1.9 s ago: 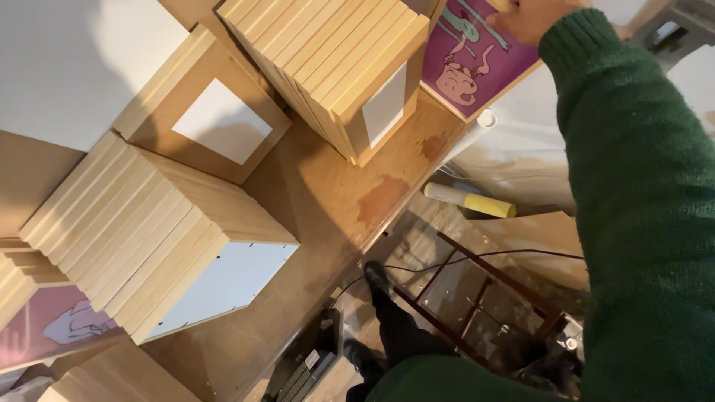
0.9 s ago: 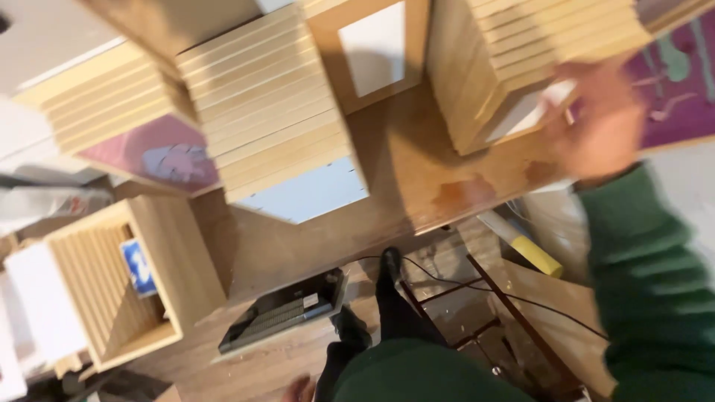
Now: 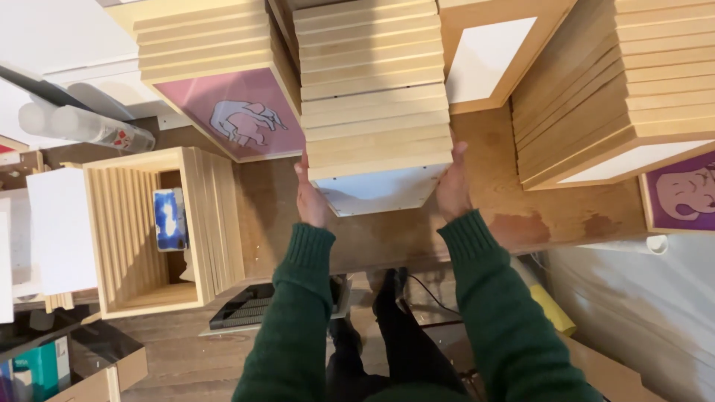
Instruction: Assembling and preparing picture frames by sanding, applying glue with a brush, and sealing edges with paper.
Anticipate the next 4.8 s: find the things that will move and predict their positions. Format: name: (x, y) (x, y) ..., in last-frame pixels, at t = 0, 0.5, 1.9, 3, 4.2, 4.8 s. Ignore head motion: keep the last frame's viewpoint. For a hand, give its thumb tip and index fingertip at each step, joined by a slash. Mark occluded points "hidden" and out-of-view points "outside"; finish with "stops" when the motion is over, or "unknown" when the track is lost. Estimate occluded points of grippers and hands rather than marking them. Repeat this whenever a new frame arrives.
stack of wooden picture frames: (378, 151) (389, 177) (398, 215) outside outside outside
wooden frame with white backing and black tabs: (378, 188) (395, 215) (406, 252) outside outside outside
left hand: (296, 166)/(308, 147) (324, 194)/(314, 165) (336, 253)/(326, 196) outside outside outside
right hand: (464, 144)/(437, 123) (469, 191)/(450, 175) (460, 204)/(425, 226) outside outside outside

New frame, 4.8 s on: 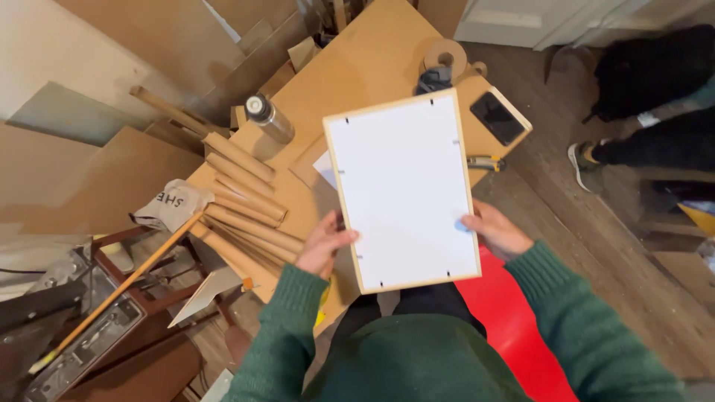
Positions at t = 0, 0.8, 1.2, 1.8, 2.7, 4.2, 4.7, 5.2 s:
stack of wooden picture frames: (402, 190) (373, 60) (375, 57) (382, 47) (380, 44) (380, 44) hidden hidden
wooden frame with white backing and black tabs: (402, 190) (376, 51) (378, 48) (383, 37) (379, 35) (379, 35) hidden hidden
frame with brown paper-sealed back: (318, 168) (318, 168) (318, 168) (318, 168) (318, 168) (315, 304) outside outside
left hand: (358, 237)/(356, 209) (336, 32)/(340, 40) (339, 22)/(336, 31) outside/(341, 23) (340, 144)/(334, 142) (319, 390)/(310, 373) outside outside
right hand: (463, 221)/(446, 202) (395, 96)/(388, 99) (386, 92)/(381, 95) (389, 78)/(385, 78) (393, 144)/(390, 143) (337, 236)/(322, 225) outside outside

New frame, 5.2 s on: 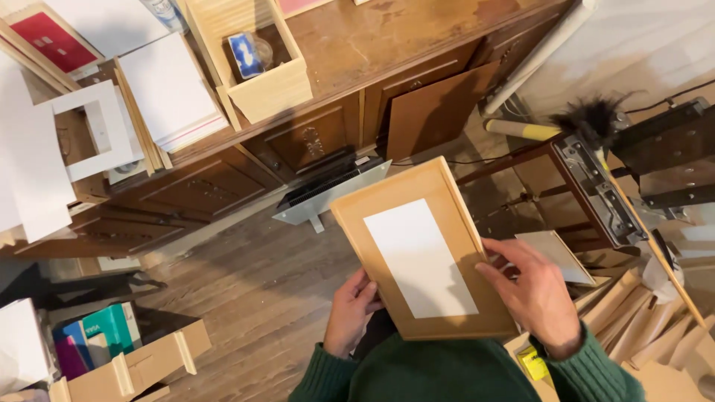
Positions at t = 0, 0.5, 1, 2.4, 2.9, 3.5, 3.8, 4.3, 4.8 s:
frame with brown paper-sealed back: (420, 257) (374, 234) (380, 227) (506, 60) (481, 81) outside outside outside outside
left hand: (374, 285)/(377, 264) (336, 274)/(338, 257) (334, 264)/(336, 247) (434, 102)/(439, 93) (417, 117)/(423, 106) (413, 101)/(409, 74) (407, 91)/(401, 78) (413, 93)/(402, 81) (412, 101)/(399, 92)
right hand: (483, 266)/(488, 241) (433, 231)/(436, 207) (443, 225)/(447, 204) (604, 12)/outside (546, 18)/(565, 10) outside outside outside outside

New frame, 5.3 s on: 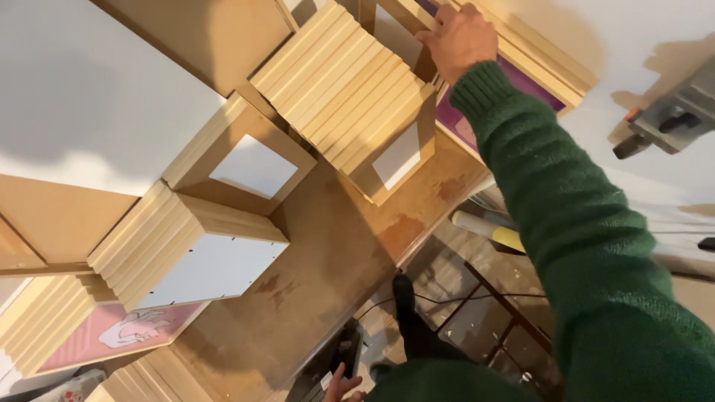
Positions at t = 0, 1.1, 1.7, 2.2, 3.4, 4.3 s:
left hand: (357, 388)/(339, 364) (359, 393)/(349, 377) outside outside outside outside
right hand: (419, 31)/(443, 22) (472, 129)/(475, 136) outside outside outside outside

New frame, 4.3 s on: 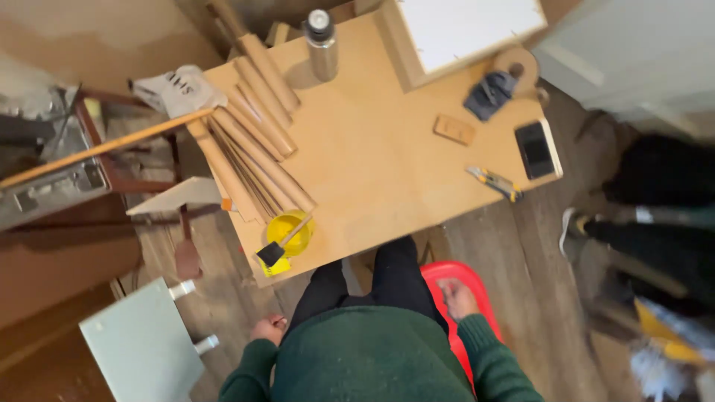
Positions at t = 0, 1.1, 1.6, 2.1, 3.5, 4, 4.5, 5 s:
wooden frame with white backing and black tabs: (469, 25) (469, 25) (469, 25) (469, 25) (469, 25) (461, 4) (475, 3) (394, 145)

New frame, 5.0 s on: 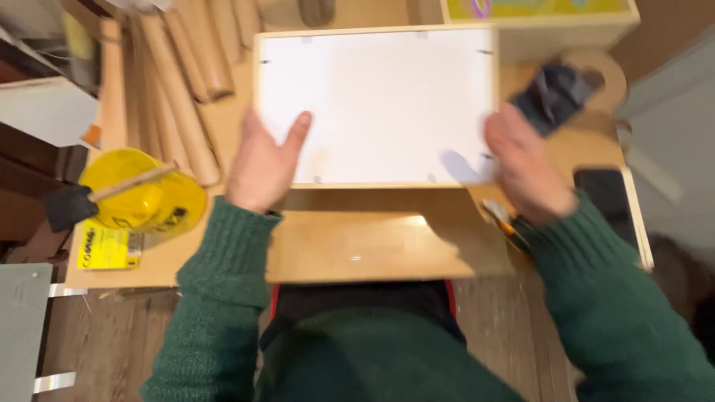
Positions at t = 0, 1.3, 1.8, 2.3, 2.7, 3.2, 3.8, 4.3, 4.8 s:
wooden frame with white backing and black tabs: (377, 108) (360, 148) (362, 154) (354, 148) stops
curled brown paper strip: (181, 100) (181, 100) (181, 100) (181, 100) (181, 100) (217, 103) (223, 109) stops
left hand: (305, 116)/(269, 101) (307, 158)/(281, 145) (302, 167)/(276, 152) (355, 348)/(335, 341) (343, 355)/(330, 354) (318, 351)/(308, 347) (313, 344)/(307, 340) (327, 342)/(318, 336) (335, 345)/(324, 339)
right hand: (488, 129)/(478, 120) (430, 157)/(449, 168) (434, 164)/(445, 171) (307, 185)/(302, 169) (224, 178)/(225, 171) (233, 183)/(238, 157) (246, 173)/(247, 151) (240, 175)/(239, 154) (242, 171)/(243, 155)

